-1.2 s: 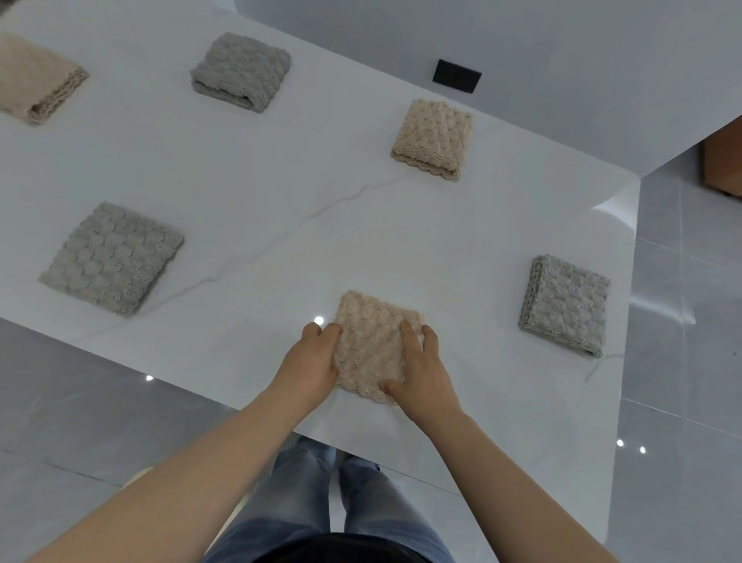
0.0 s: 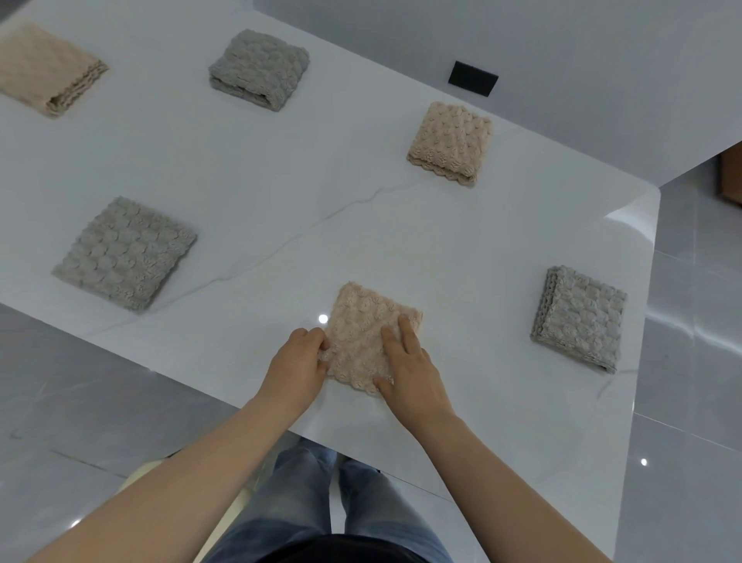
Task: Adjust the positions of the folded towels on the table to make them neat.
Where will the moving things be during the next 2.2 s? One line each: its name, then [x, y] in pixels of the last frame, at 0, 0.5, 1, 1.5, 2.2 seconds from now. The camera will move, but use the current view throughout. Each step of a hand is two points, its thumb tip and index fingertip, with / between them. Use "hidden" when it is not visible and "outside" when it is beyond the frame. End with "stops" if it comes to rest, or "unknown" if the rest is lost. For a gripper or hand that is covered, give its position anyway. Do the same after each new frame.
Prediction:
left hand: [321, 359]/[325, 347] [331, 352]/[336, 340] [338, 350]/[336, 338] [345, 357]/[349, 350] [340, 355]/[340, 353]
right hand: [379, 373]/[387, 321] [386, 368]/[395, 317] [386, 369]/[395, 320] [390, 363]/[391, 322] [395, 363]/[409, 309]

